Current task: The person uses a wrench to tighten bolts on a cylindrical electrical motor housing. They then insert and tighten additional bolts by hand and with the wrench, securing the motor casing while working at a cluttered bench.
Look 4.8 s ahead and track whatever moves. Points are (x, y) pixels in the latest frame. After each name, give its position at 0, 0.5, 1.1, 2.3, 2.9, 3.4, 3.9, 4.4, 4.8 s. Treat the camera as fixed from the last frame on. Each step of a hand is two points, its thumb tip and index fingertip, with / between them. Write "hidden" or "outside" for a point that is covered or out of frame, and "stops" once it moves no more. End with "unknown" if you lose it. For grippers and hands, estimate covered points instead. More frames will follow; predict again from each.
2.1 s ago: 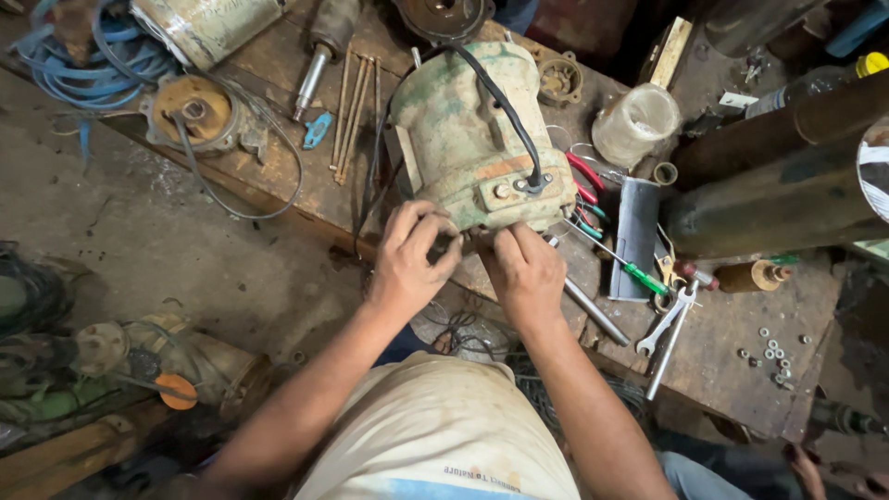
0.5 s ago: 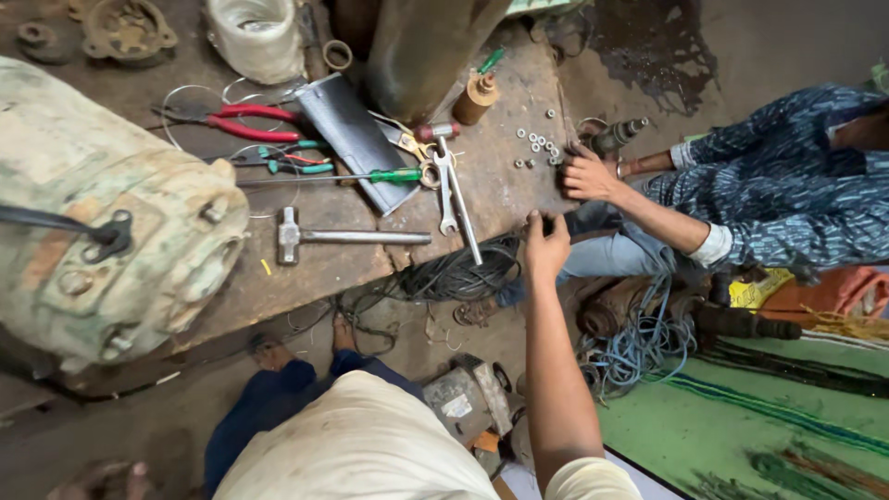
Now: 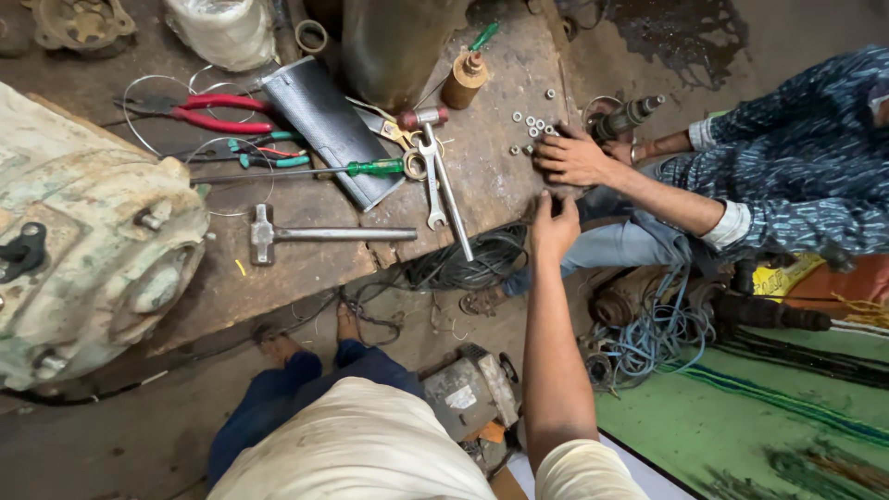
right hand: (546, 191)/(552, 197) (557, 177)/(566, 173) (561, 160)/(567, 153) (242, 244)/(242, 236) (225, 234)/(230, 226) (215, 236)/(222, 222) stops

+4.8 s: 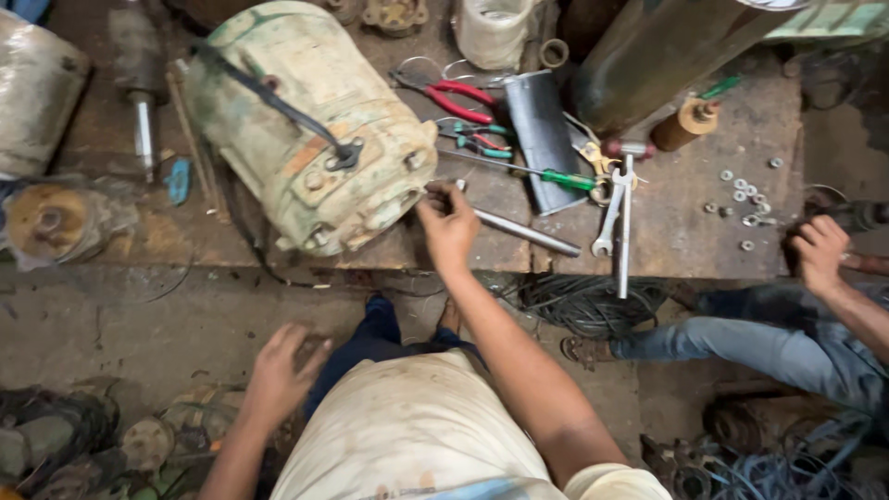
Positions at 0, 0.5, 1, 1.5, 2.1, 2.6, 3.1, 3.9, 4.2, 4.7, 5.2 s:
left hand: (326, 346)/(314, 333) (313, 347)/(304, 337) (328, 345)/(319, 337) (308, 348)/(294, 343) (323, 330)/(318, 320) (246, 372)/(242, 363) (230, 355)/(227, 345) (225, 352)/(223, 342) (219, 354)/(217, 343) (221, 352)/(219, 340) (232, 356)/(231, 343)
right hand: (421, 200)/(429, 187) (423, 210)/(436, 188) (757, 227)/(765, 217) (764, 193)/(782, 189) (414, 272)/(418, 262) (348, 262)/(359, 259) (344, 260)/(356, 254) (343, 262)/(357, 252) (345, 259)/(357, 252) (346, 260)/(360, 252) (340, 262)/(351, 257)

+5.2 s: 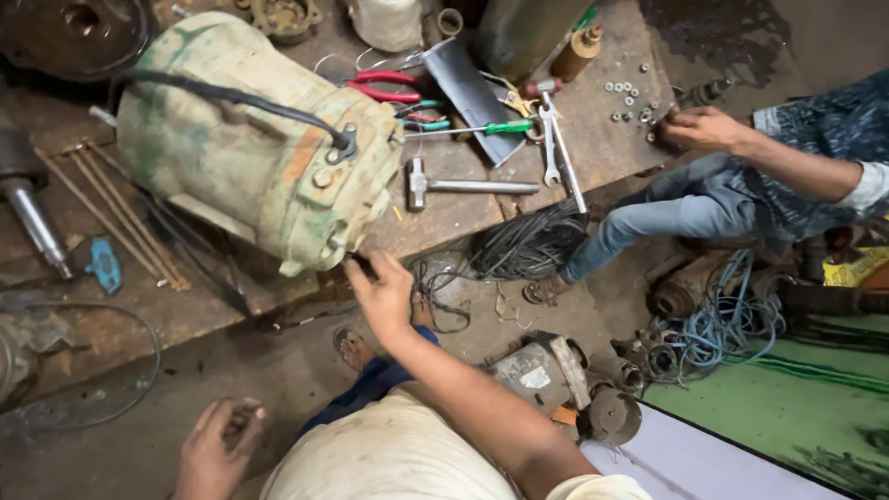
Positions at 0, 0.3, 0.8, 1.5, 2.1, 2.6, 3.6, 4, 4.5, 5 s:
left hand: (261, 413)/(253, 402) (262, 392)/(252, 384) (246, 337)/(227, 337) (328, 41)/(299, 27) (317, 49)/(290, 48) (277, 114)/(256, 94) (309, 42)/(287, 42) (306, 43)/(288, 42) (307, 58)/(283, 55) (290, 129)/(269, 118)
right hand: (350, 263)/(358, 254) (395, 267)/(402, 249) (620, 81)/(620, 67) (475, 131)/(475, 121) (410, 133)/(421, 124) (588, 109)/(591, 103) (575, 91)/(577, 84) (364, 225)/(358, 209) (378, 237)/(360, 214) (572, 142)/(573, 131)

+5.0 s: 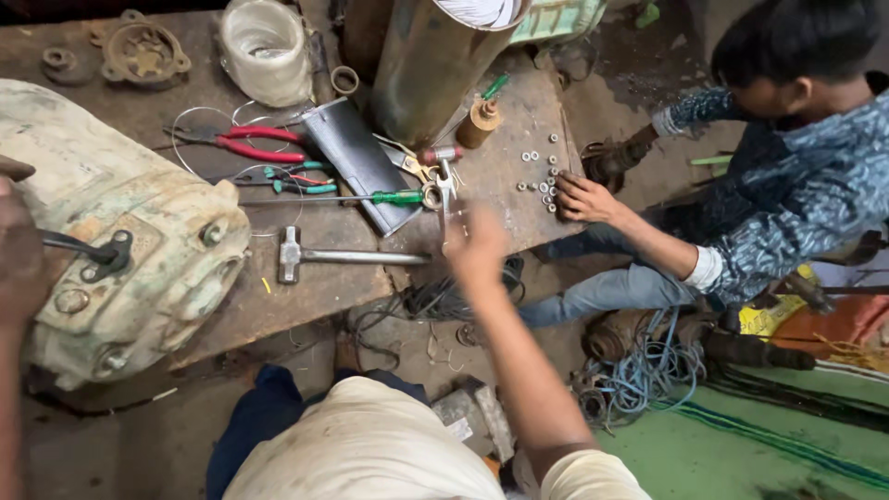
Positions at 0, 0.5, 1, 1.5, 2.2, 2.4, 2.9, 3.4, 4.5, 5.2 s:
small metal washer: hidden hidden hidden hidden hidden (211, 332) (213, 325) (193, 337) hidden hidden
left hand: (78, 213)/(51, 198) (13, 183)/(23, 195) (5, 168)/(19, 178) (11, 165)/(14, 175) (1, 162)/(7, 170) outside outside outside (18, 194)/(46, 214) outside
right hand: (451, 223)/(451, 212) (538, 155)/(541, 148) (423, 211)/(425, 197) (262, 247)/(278, 237) (258, 289)/(263, 281) (220, 329)/(221, 325) (208, 330)/(213, 320) (182, 348)/(200, 329) (522, 147)/(521, 140) (244, 236)/(245, 215)

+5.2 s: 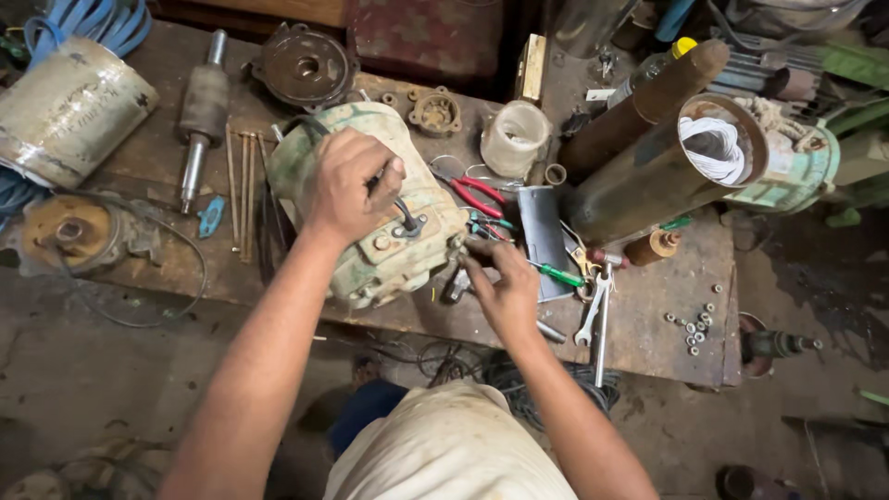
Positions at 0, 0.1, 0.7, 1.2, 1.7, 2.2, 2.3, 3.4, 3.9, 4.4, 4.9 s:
small steel hex nut: (457, 244) (456, 243) (461, 244) (462, 254) (465, 235) (471, 234) (459, 232) (463, 243) (462, 238) (456, 240) (463, 243)
left hand: (403, 160)/(390, 167) (401, 160)/(390, 164) (393, 163)/(382, 169) (391, 167)/(384, 163) (391, 159)/(386, 157) (384, 157)/(383, 152) (387, 155)/(380, 159) (387, 163)/(379, 167) (389, 166)/(379, 168) stops
right hand: (468, 260)/(477, 247) (458, 257)/(470, 247) (466, 249)/(466, 255) (464, 266)/(477, 244) (465, 235)/(475, 244) (477, 230)/(476, 250) (467, 235)/(469, 252) (465, 243)/(465, 259) (464, 243)/(473, 247) (471, 234)/(450, 258) (464, 245)/(470, 252)

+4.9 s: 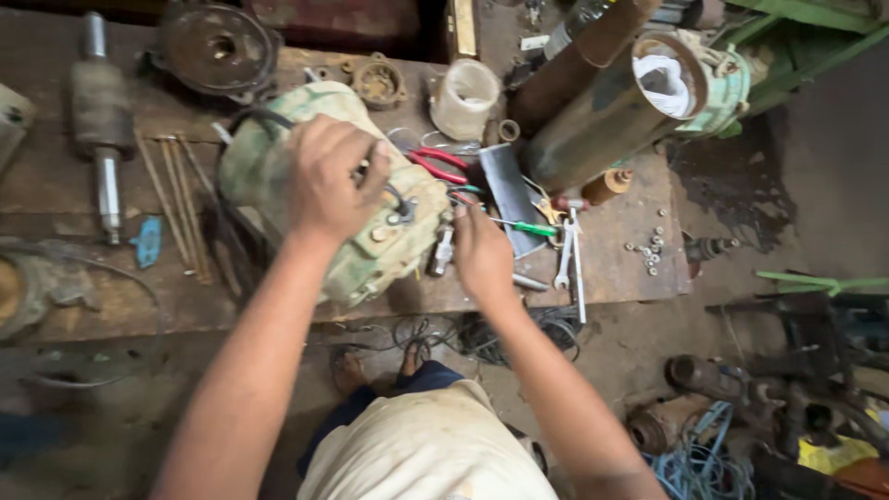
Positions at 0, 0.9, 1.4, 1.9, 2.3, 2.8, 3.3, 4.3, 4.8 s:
left hand: (386, 147)/(371, 152) (330, 182)/(315, 182) (386, 145)/(358, 167) (391, 143)/(373, 155) (386, 143)/(374, 151) (382, 149)/(371, 156) (380, 151)/(373, 150) stops
right hand: (454, 214)/(457, 221) (656, 255)/(653, 250) (641, 250)/(639, 241) (598, 253)/(596, 239) (386, 301)/(390, 282) (395, 282)/(391, 302) (364, 299)/(378, 291) (391, 284)/(387, 298) (388, 279)/(375, 321)

